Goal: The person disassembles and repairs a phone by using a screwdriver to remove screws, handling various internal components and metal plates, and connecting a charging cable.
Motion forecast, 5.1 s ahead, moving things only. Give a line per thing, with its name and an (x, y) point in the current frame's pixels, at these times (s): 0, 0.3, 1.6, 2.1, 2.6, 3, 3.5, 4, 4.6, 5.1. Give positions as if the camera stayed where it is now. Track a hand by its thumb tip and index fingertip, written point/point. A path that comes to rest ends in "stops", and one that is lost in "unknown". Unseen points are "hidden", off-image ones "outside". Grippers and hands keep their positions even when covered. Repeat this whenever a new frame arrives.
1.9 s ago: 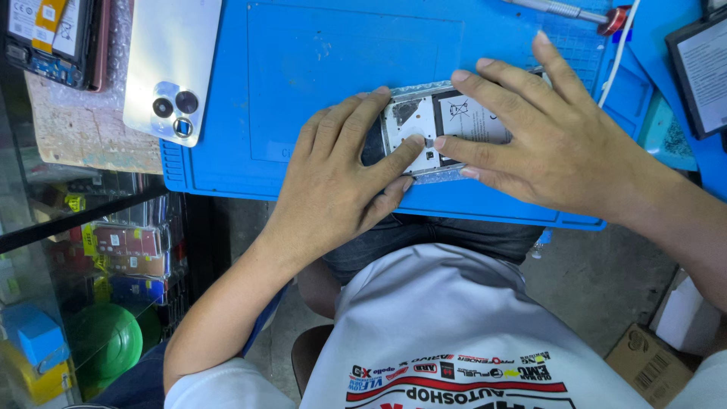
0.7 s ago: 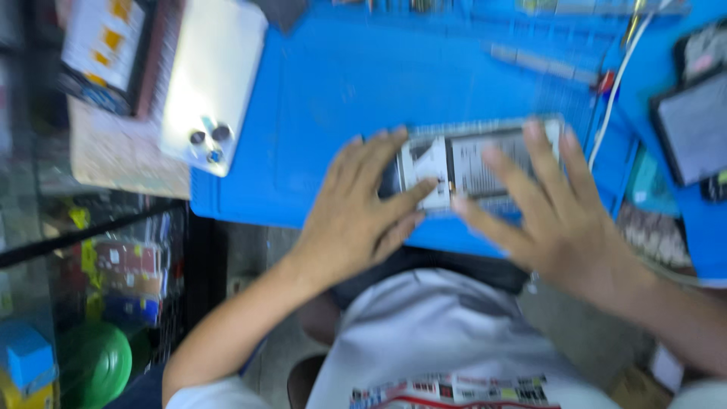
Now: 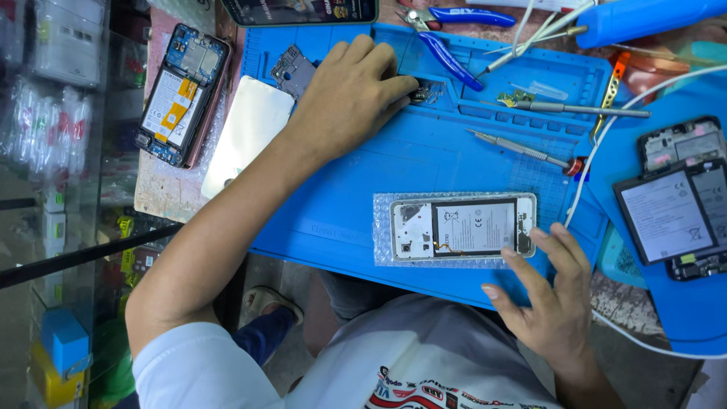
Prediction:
round black camera lens cover: hidden hidden hidden (412, 98) (396, 123) (382, 144) (368, 166) (354, 186) (393, 246) (392, 254)
left hand: (403, 104)/(411, 86) (411, 94)/(403, 86) (412, 100)/(400, 96) (409, 91)/(401, 93) (390, 112)/(390, 106) (351, 153)/(359, 120) (354, 175)/(360, 162) (354, 197)/(351, 179) (384, 259)/(382, 228) (391, 267)/(390, 245)
right hand: (487, 285)/(510, 253) (482, 285)/(506, 250) (483, 281)/(511, 251) (480, 282)/(509, 252) (485, 272)/(505, 249) (484, 273)/(503, 248) (483, 268)/(502, 246) (484, 274)/(504, 253) (487, 281)/(505, 257) (435, 274)/(438, 250)

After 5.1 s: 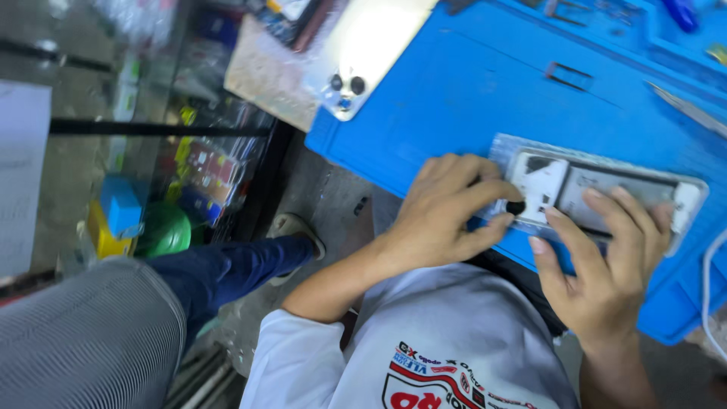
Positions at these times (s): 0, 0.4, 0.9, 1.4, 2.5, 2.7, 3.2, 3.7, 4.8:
round black camera lens cover: (515, 207) (508, 209) (512, 204) (467, 137) (470, 113) stops
silver screwdriver with red cap: (699, 115) (699, 115) (699, 115) (699, 115) outside outside outside outside (698, 249)
left hand: (505, 220)/(516, 196) (495, 222)/(507, 180) (498, 217)/(513, 184) (466, 146)/(472, 136) (598, 3)/(582, 8) (598, 13)/(565, 36) (636, 82)/(637, 105) (587, 109)/(598, 127) (552, 177)/(568, 185)
right hand: (534, 241)/(550, 216) (524, 235)/(548, 212) (519, 239)/(529, 215) (630, 257)/(655, 239) outside outside outside outside (689, 244)/outside

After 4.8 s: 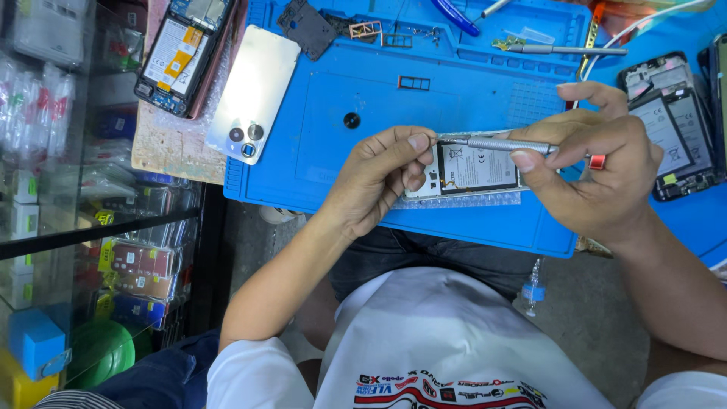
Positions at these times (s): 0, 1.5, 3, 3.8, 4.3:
opened white phone with exposed battery: (468, 167) (466, 149) (459, 149) stops
silver screwdriver with red cap: (518, 147) (478, 185) (486, 180) (548, 182) (558, 178)
left hand: (417, 134)/(433, 138) (417, 191)/(406, 120) (419, 190)/(412, 133) (443, 183)/(439, 178) (442, 193)/(441, 151)
right hand: (517, 148)/(568, 139) (477, 201)/(504, 204) (499, 193)/(520, 187) (546, 181)/(560, 177) (546, 179)/(580, 163)

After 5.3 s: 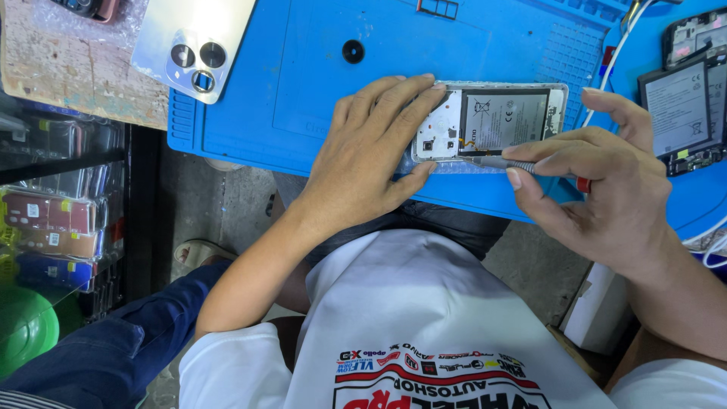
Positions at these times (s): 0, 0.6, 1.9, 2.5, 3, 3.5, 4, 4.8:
opened white phone with exposed battery: (491, 122) (491, 121) (489, 116) (491, 126) (476, 156) (509, 115) (521, 119) (504, 121)
silver screwdriver with red cap: (523, 166) (523, 169) (482, 164) (481, 169) (509, 157) hidden hidden hidden
left hand: (428, 171)/(437, 89) (428, 170)/(438, 88) (442, 171)/(447, 135) (447, 177)/(449, 90) (458, 193)/(444, 88) (449, 167)/(446, 57) (460, 174)/(459, 68) (437, 171)/(439, 65)
right hand: (514, 170)/(553, 157) (513, 175)/(548, 167) (498, 190)/(516, 174) (506, 196)/(515, 176) (477, 165)/(492, 142) (500, 200)/(506, 176) (513, 204)/(526, 179) (487, 188)/(515, 172)

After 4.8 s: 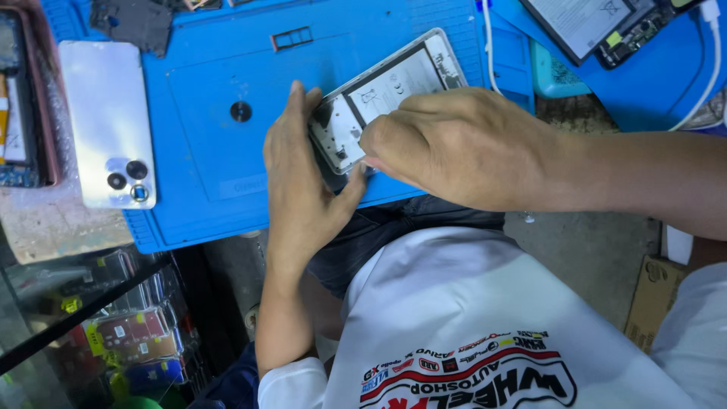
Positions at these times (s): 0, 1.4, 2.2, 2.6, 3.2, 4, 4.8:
opened white phone with exposed battery: (386, 98) (397, 113) (375, 125) (369, 128) (398, 105) (384, 128) (376, 133)
small bubble wrap sheet: (388, 131) (388, 131) (388, 131) (388, 131) (388, 131) (394, 96) (384, 97)
silver screwdriver with red cap: hidden hidden hidden hidden (726, 50) (515, 107) hidden
white charging cable: (491, 62) (533, 137) (544, 109) (553, 97) (548, 136) (530, 188) (510, 211)
left hand: (362, 168)/(288, 87) (372, 173)/(367, 113) (368, 181)/(359, 124) (365, 185)/(355, 129) (421, 159)/(412, 79) (413, 167)/(401, 111) (412, 167)/(403, 113)
right hand: (382, 174)/(396, 149) outside (715, 1)/outside outside (705, 37)/(720, 37) (486, 113)/(483, 97) (468, 122)/(468, 98)

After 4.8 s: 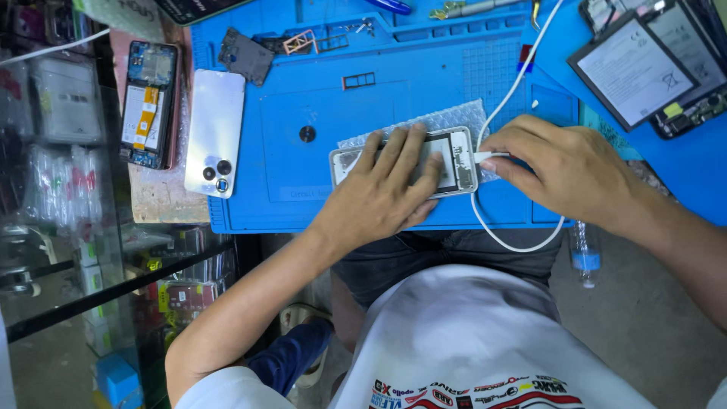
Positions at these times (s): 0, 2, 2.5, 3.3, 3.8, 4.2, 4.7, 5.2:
small bubble wrap sheet: (418, 139) (397, 160) stops
silver screwdriver with red cap: hidden (462, 30) (461, 46) (453, 5) (448, 17) (442, 19) (441, 10) (436, 43)
white charging cable: (500, 241) (512, 187) stops
left hand: (434, 200)/(431, 153) (343, 35)/(345, 28) unknown
right hand: (485, 167)/(487, 147) (451, 7)/outside (459, 43)/(479, 20) (453, 20)/outside (433, 19)/outside (427, 17)/outside (426, 20)/outside (422, 53)/(471, 22)

